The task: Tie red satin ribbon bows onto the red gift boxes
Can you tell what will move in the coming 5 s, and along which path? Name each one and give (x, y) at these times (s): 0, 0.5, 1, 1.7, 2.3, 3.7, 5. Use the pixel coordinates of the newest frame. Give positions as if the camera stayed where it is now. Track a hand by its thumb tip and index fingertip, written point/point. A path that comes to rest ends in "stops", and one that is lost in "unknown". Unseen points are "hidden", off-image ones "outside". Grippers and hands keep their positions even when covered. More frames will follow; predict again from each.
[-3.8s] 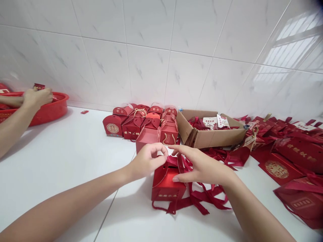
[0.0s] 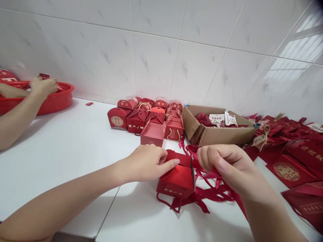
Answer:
red satin ribbon: (198, 160) (251, 213) (221, 179) (201, 156) (183, 158) (181, 158) (157, 141)
left hand: (178, 161)/(157, 168) (180, 165)/(160, 173) (180, 166)/(162, 173) (172, 160)/(168, 153) (172, 161)/(170, 150) (175, 155)/(171, 165) unknown

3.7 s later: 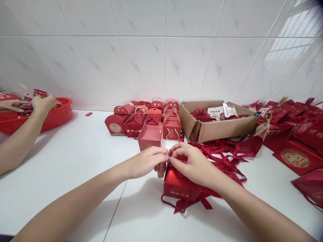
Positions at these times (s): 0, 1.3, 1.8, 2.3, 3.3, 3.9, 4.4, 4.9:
red gift box with gold print: (181, 182) (183, 178) (184, 178) (178, 173) stops
red satin ribbon: (177, 159) (152, 144) (160, 149) (168, 156) (198, 138) (201, 133) (197, 133) (184, 131)
right hand: (172, 159)/(173, 168) (212, 166)/(218, 167) (232, 148)/(228, 149) (225, 124)/(220, 125) (209, 107)/(221, 86) (203, 108)/(198, 103) (207, 98)/(199, 108) (201, 131)/(196, 137)

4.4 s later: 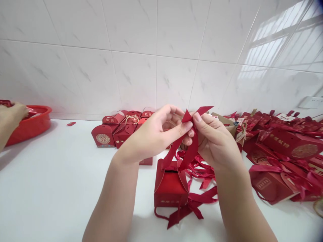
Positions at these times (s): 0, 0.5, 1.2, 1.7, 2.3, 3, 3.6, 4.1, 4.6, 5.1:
red gift box with gold print: (171, 185) (171, 185) (171, 185) (171, 185) (171, 185) (171, 185) (174, 195) (172, 199) (173, 201) (172, 191)
red satin ribbon: (189, 145) (177, 142) (185, 134) (178, 139) (173, 175) (172, 175) (186, 182) (187, 174) (180, 168) (177, 167)
left hand: (194, 124)/(189, 120) (176, 130)/(182, 118) (182, 127)/(178, 115) (160, 130)/(152, 121) (113, 179)/(108, 174) (159, 163)/(154, 178) (180, 189)/(181, 182) (176, 171)/(172, 182) (176, 167)/(171, 175) (166, 170)/(154, 181)
right hand: (195, 115)/(189, 123) (192, 142)/(188, 148) (191, 130)/(188, 136) (203, 123)/(195, 132) (233, 182)/(249, 194) (185, 173)/(196, 187) (196, 185)/(203, 193) (192, 177)/(189, 180) (178, 175)/(174, 176) (176, 171)/(174, 172)

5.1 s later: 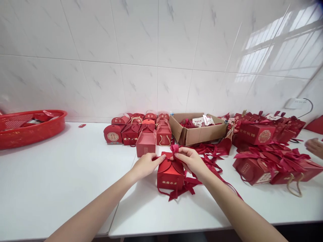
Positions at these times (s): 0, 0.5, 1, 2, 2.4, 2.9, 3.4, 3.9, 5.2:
red gift box with gold print: (171, 172) (170, 176) (170, 177) (168, 179) (168, 179) (168, 178) (165, 180) (167, 180) (167, 177)
red satin ribbon: (174, 153) (174, 153) (169, 153) (167, 159) (166, 159) (168, 159) (167, 157) (168, 163) (173, 165)
left hand: (166, 155)/(157, 165) (179, 142)/(175, 145) (168, 158)/(165, 161) (165, 162)/(167, 160) (165, 162)/(167, 161) (164, 160)/(168, 160) (166, 161)/(163, 159) (165, 163)/(167, 164) (167, 159)/(168, 162)
right hand: (173, 154)/(172, 156) (170, 160)/(172, 168) (169, 159)/(172, 159) (169, 165)/(165, 159) (171, 162)/(166, 160) (171, 162)/(170, 166) (167, 160)/(165, 164) (175, 159)/(170, 159) (178, 177)/(184, 179)

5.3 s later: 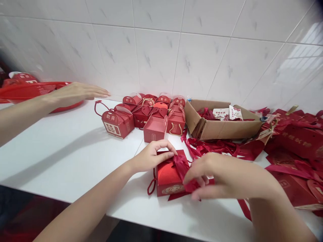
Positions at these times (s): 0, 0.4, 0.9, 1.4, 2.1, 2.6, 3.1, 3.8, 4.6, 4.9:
red satin ribbon: (181, 165) (177, 165) (173, 165) (174, 165) (173, 165) (173, 165) (172, 166) (170, 165) (176, 163) (178, 164)
left hand: (175, 153)/(175, 157) (172, 155)/(171, 153) (170, 157)/(171, 154) (168, 155)/(172, 147) (169, 159)/(171, 158) (169, 160)/(169, 160) (171, 161)/(169, 160) (171, 153)/(162, 155) (178, 161)/(157, 158) (177, 163)/(157, 160)

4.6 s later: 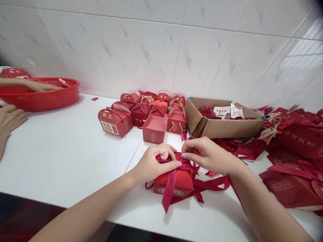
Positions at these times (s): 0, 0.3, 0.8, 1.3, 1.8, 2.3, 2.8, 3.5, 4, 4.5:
left hand: (180, 163)/(157, 159) (179, 165)/(158, 162) (179, 165)/(159, 162) (180, 164)/(159, 160) (179, 165)/(160, 161) (179, 164)/(159, 161) (177, 162)/(158, 160) (170, 143)/(166, 153) (152, 130)/(158, 138) (164, 143)/(167, 151)
right hand: (183, 155)/(186, 160) (185, 157)/(187, 161) (186, 157)/(189, 159) (184, 161)/(189, 161) (179, 156)/(192, 160) (185, 152)/(196, 154) (183, 154)/(198, 155) (194, 140)/(187, 136) (202, 170)/(190, 138) (180, 204)/(186, 162)

